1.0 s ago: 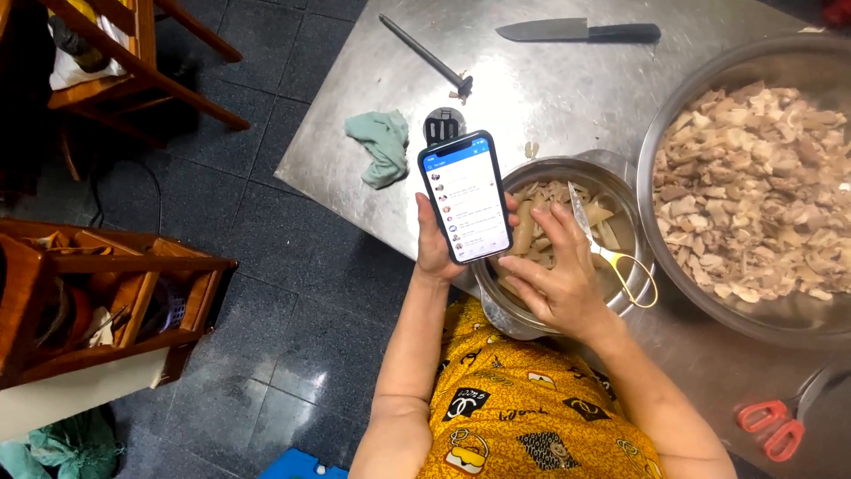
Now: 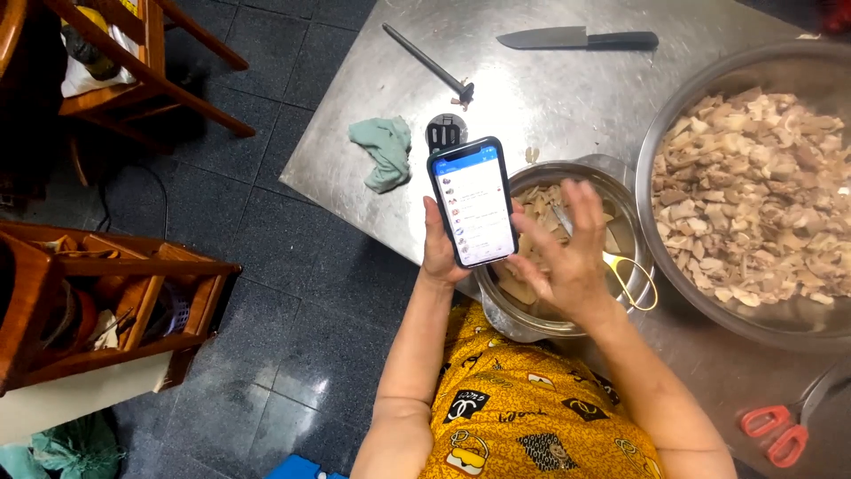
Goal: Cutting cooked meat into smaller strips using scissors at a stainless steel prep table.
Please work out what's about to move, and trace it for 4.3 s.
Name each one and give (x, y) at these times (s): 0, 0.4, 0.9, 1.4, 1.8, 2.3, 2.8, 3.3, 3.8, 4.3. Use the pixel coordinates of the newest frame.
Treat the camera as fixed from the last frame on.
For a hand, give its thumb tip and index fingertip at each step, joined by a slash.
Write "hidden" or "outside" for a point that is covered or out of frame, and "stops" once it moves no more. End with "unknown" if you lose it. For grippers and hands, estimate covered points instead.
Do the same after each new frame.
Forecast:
black smartphone: (473, 204) (474, 202) (471, 199) (460, 197) (456, 195) (455, 193) (461, 195) (462, 193) (435, 179) (424, 144)
left hand: (426, 197)/(494, 180) (424, 195)/(490, 181) (422, 190)/(488, 178) (410, 192)/(486, 175) (403, 192)/(484, 174) (404, 194)/(478, 172) (414, 193)/(477, 169) (411, 187)/(476, 170) (399, 184)/(427, 178) (402, 148)/(408, 141)
right hand: (508, 252)/(508, 218) (508, 246)/(509, 213) (496, 245)/(504, 199) (498, 251)/(501, 215) (496, 248)/(494, 230) (499, 233)/(487, 223) (499, 217)/(483, 217) (505, 218)/(480, 209) (526, 239)/(527, 208) (585, 278)/(586, 255)

